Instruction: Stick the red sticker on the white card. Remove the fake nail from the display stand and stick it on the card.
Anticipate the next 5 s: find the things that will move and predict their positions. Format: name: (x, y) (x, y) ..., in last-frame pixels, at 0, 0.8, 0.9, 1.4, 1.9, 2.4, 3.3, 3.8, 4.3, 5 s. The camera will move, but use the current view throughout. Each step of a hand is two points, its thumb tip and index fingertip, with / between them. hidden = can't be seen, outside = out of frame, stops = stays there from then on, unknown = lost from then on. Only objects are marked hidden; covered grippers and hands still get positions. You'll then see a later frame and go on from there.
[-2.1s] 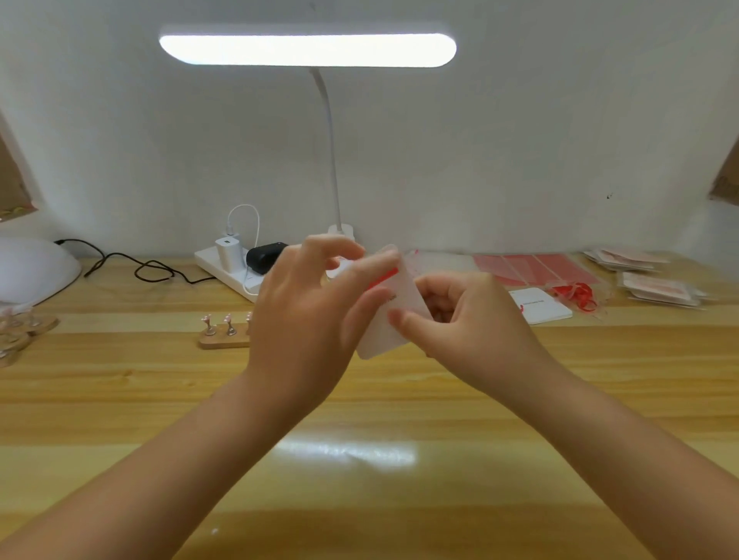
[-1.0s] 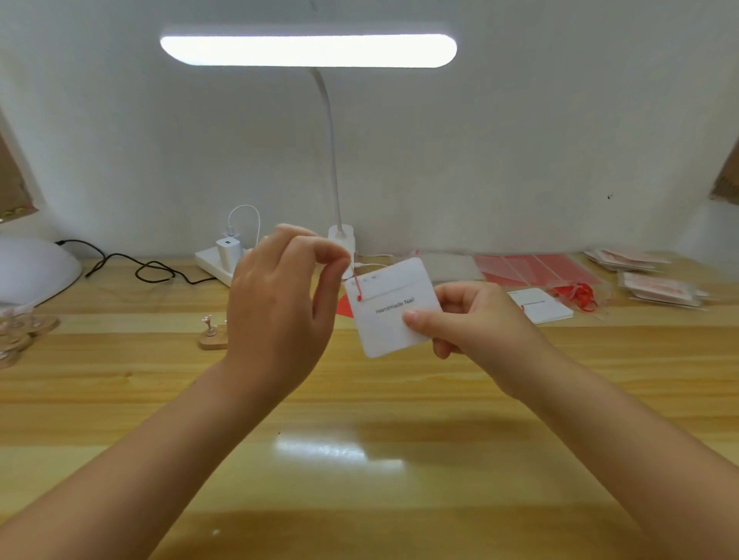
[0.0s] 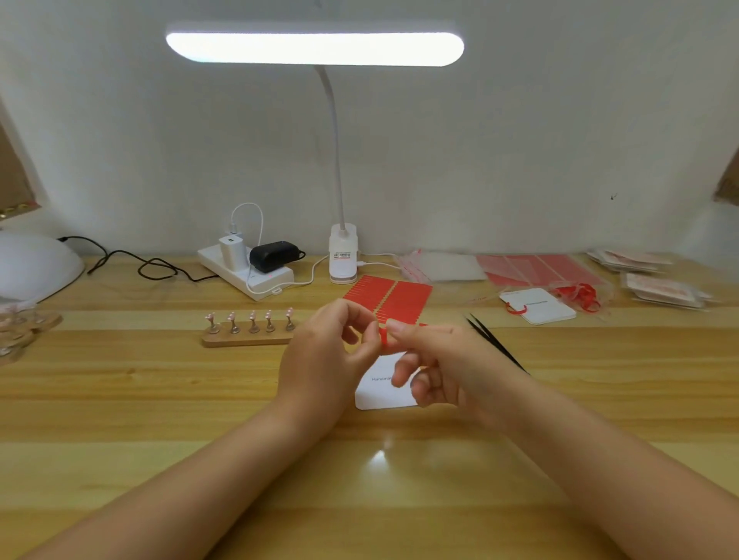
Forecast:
red sticker backing strip: (383, 336) (571, 291) (580, 290) (585, 292) hidden hidden hidden hidden hidden hidden
wooden nail display stand: (253, 336) (253, 336) (253, 336) (253, 336) (253, 336) (253, 336) (254, 335) (326, 307) (391, 339) (389, 343)
pink decorated fake nail: (290, 311) (290, 311) (290, 311) (290, 311) (290, 311) (290, 311) (291, 311) (361, 280) (430, 320) (417, 315)
pink decorated fake nail: (269, 313) (269, 313) (269, 313) (269, 313) (269, 313) (269, 313) (270, 313) (341, 286) (409, 319) (409, 320)
pink decorated fake nail: (253, 314) (253, 314) (253, 314) (253, 314) (253, 314) (253, 314) (253, 314) (325, 288) (393, 319) (392, 321)
small metal nail holder: (290, 323) (290, 323) (290, 323) (290, 323) (290, 323) (290, 323) (291, 323) (362, 294) (428, 333) (424, 327)
small metal nail holder: (270, 326) (270, 326) (270, 326) (270, 326) (270, 326) (270, 326) (270, 326) (342, 299) (408, 332) (408, 333)
small metal nail holder: (254, 327) (254, 327) (254, 327) (254, 327) (254, 327) (254, 327) (254, 327) (326, 301) (392, 333) (392, 334)
left hand: (374, 324)/(373, 328) (377, 326)/(387, 325) (367, 326)/(384, 324) (356, 340)/(380, 319) (359, 339)/(380, 323) (353, 332)/(373, 321) (228, 358)/(241, 298) (304, 321)/(287, 267) (370, 345)/(354, 287) (371, 317)/(366, 297)
right hand: (378, 326)/(373, 353) (576, 276)/(571, 292) (587, 284)/(583, 300) (598, 295)/(605, 303) (576, 262)/(587, 295) (433, 317)/(435, 325) (429, 339)/(431, 349) (430, 335)/(427, 341) (430, 320)/(430, 330) (422, 323)/(420, 325)

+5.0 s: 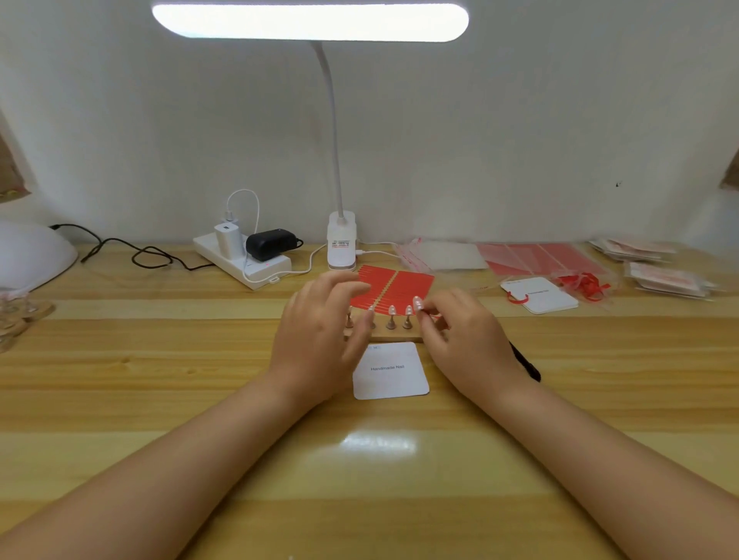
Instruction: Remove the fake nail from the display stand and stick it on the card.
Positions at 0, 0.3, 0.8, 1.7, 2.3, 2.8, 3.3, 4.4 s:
white Handmade Nail card: (389, 369) (389, 369) (389, 369) (389, 369) (389, 369) (387, 365) (398, 343) (408, 345)
pink decorated fake nail: (417, 304) (393, 320) (390, 320) (361, 310) (342, 304) (344, 306) (354, 296) (386, 312)
small metal nail holder: (424, 316) (403, 321) (398, 323) (428, 315) (427, 314) (427, 314) hidden hidden
left hand: (370, 305)/(364, 285) (395, 327)/(384, 312) (388, 320)/(387, 319) (366, 298)/(366, 290) (351, 300)/(337, 293) (351, 304)/(346, 301) (357, 301)/(353, 287) (382, 315)/(381, 308)
right hand: (422, 312)/(420, 314) (406, 327)/(400, 325) (404, 328)/(397, 324) (426, 314)/(424, 321) (384, 372)/(398, 346) (378, 389)/(391, 315) (385, 368)/(420, 286) (389, 365)/(386, 333)

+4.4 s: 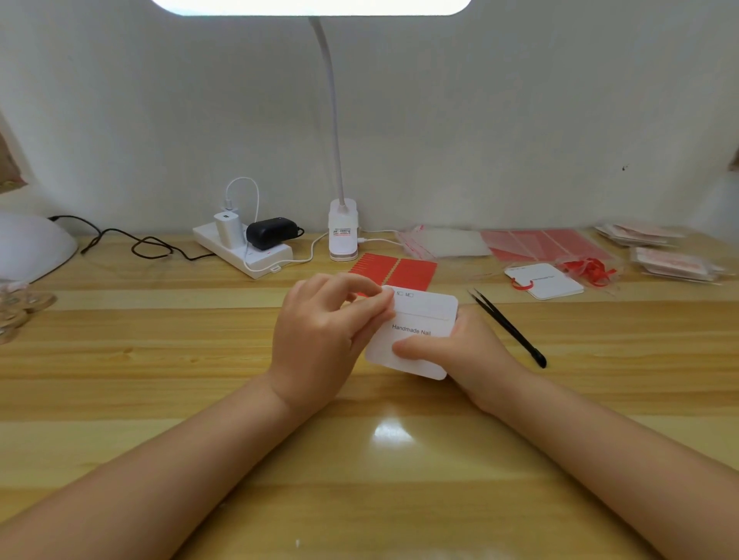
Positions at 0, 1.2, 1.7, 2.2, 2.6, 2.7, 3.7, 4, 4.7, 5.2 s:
white Handmade Nail card: (412, 331) (417, 329) (413, 331) (413, 330) (419, 323) (420, 322) (408, 331) (405, 334) (395, 365) (399, 366)
pink decorated fake nail: (389, 298) (397, 307) (392, 308) (393, 308) (400, 301) (400, 300) (386, 315) (384, 322) (381, 339) (379, 351)
left hand: (386, 301)/(385, 293) (393, 310)/(389, 297) (387, 305)/(386, 302) (388, 305)/(386, 300) (381, 298)/(391, 270) (363, 280)/(360, 249) (383, 300)/(392, 323) (385, 309)/(391, 317) (380, 333)/(380, 334) (357, 312)/(342, 274)
right hand: (393, 351)/(389, 319) (395, 348)/(389, 317) (396, 350)/(388, 319) (395, 350)/(389, 317) (397, 345)/(392, 309) (399, 343)/(391, 310) (393, 354)/(388, 312) (390, 356)/(387, 313) (430, 296)/(434, 321) (419, 308)/(433, 335)

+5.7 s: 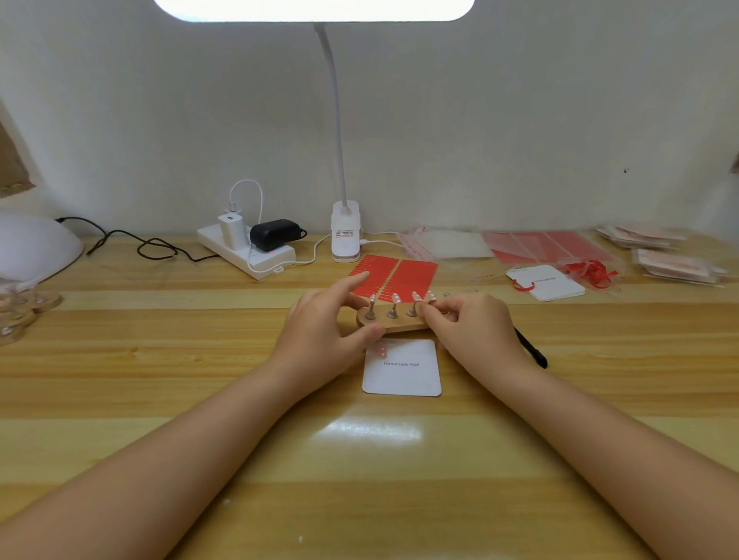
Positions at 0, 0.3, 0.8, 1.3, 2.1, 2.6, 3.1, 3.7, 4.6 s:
pink decorated fake nail: (431, 297) (428, 302) (429, 294) (396, 315) hidden hidden hidden (397, 321) hidden
pink decorated fake nail: (416, 297) (417, 298) (401, 299) stops
small metal nail holder: (431, 306) (434, 310) (432, 304) (404, 318) (425, 303) (422, 309) stops
left hand: (381, 323)/(367, 261) (382, 320)/(366, 269) (363, 309)/(359, 268) (397, 323)/(387, 310) (348, 300)/(358, 313) (350, 302)/(359, 314) (357, 291)/(364, 298) (396, 329)/(399, 315) (383, 316)/(378, 304)
right hand: (422, 300)/(419, 320) (422, 305)/(419, 318) (425, 303)/(424, 307) (405, 321)/(401, 320) (423, 304)/(425, 312) (420, 305)/(420, 312) (416, 301)/(427, 330) (413, 333)/(397, 333) (388, 395)/(401, 336)

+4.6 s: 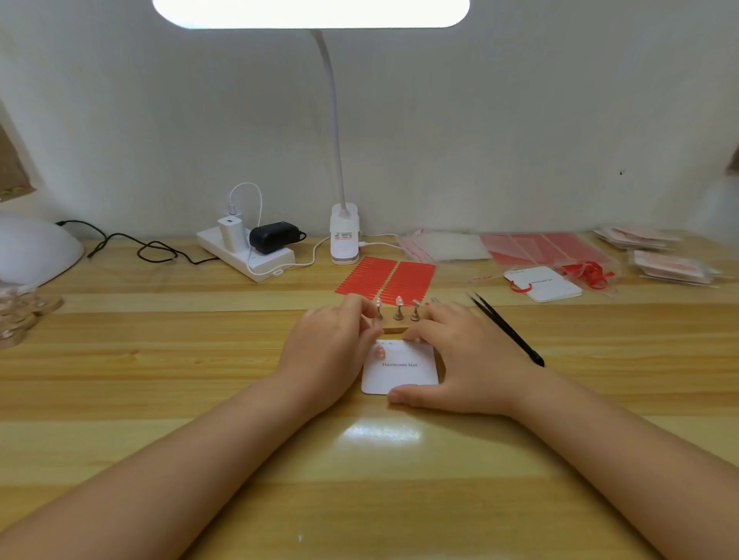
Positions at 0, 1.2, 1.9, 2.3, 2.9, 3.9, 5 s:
white Handmade Nail card: (400, 366) (399, 324) (409, 318) (407, 313) (408, 312) (398, 334) (395, 336)
pink decorated fake nail: (380, 353) (373, 310) hidden hidden hidden hidden hidden
pink decorated fake nail: hidden (364, 285) (390, 284) (393, 290) (394, 292) hidden hidden
left hand: (381, 318)/(376, 305) (364, 287)/(364, 270) (386, 281)/(379, 267) (389, 289)/(385, 275) (390, 289)/(389, 280) (388, 310)/(394, 307) (384, 314)/(395, 316)
right hand: (386, 396)/(399, 338) (389, 323)/(388, 303) (386, 313)/(383, 294) (394, 311)/(384, 292) (394, 311)/(385, 289) (390, 332)/(387, 302) (390, 335)/(383, 313)

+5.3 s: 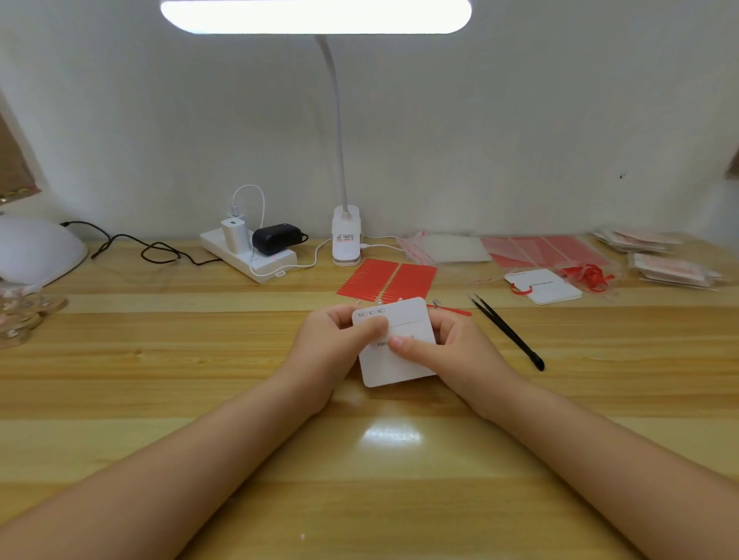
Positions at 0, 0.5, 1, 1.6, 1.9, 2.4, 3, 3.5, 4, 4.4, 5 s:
white Handmade Nail card: (395, 342) (400, 369) (397, 381) stops
pink decorated fake nail: hidden (376, 350) (374, 368) stops
pink decorated fake nail: hidden (401, 302) (401, 302) (414, 309) (416, 307) (418, 311) (411, 310) (395, 320) (393, 324) (371, 303) hidden
small metal nail holder: hidden (417, 316) (417, 316) (429, 313) (433, 311) hidden hidden hidden hidden hidden hidden
small metal nail holder: hidden (400, 316) (400, 316) (413, 323) (414, 321) (418, 323) (415, 320) (402, 323) (402, 325) (399, 318) (402, 318)
left hand: (385, 324)/(393, 315) (392, 343)/(394, 331) (361, 320)/(344, 279) (383, 338)/(362, 282) (384, 335)/(362, 282) (388, 337)/(369, 292) (371, 320)/(359, 281) (396, 330)/(389, 310) (399, 322)/(391, 316) (367, 297)/(373, 307) (351, 299)/(356, 313)
right hand: (390, 340)/(382, 320) (434, 296)/(440, 296) (427, 320)/(434, 336) (425, 312)/(430, 331) (421, 313)/(433, 329) (418, 317)/(416, 320) (411, 317)/(408, 323) (403, 326)/(394, 320) (408, 327)/(396, 324) (402, 325)/(398, 323) (401, 313)/(397, 316)

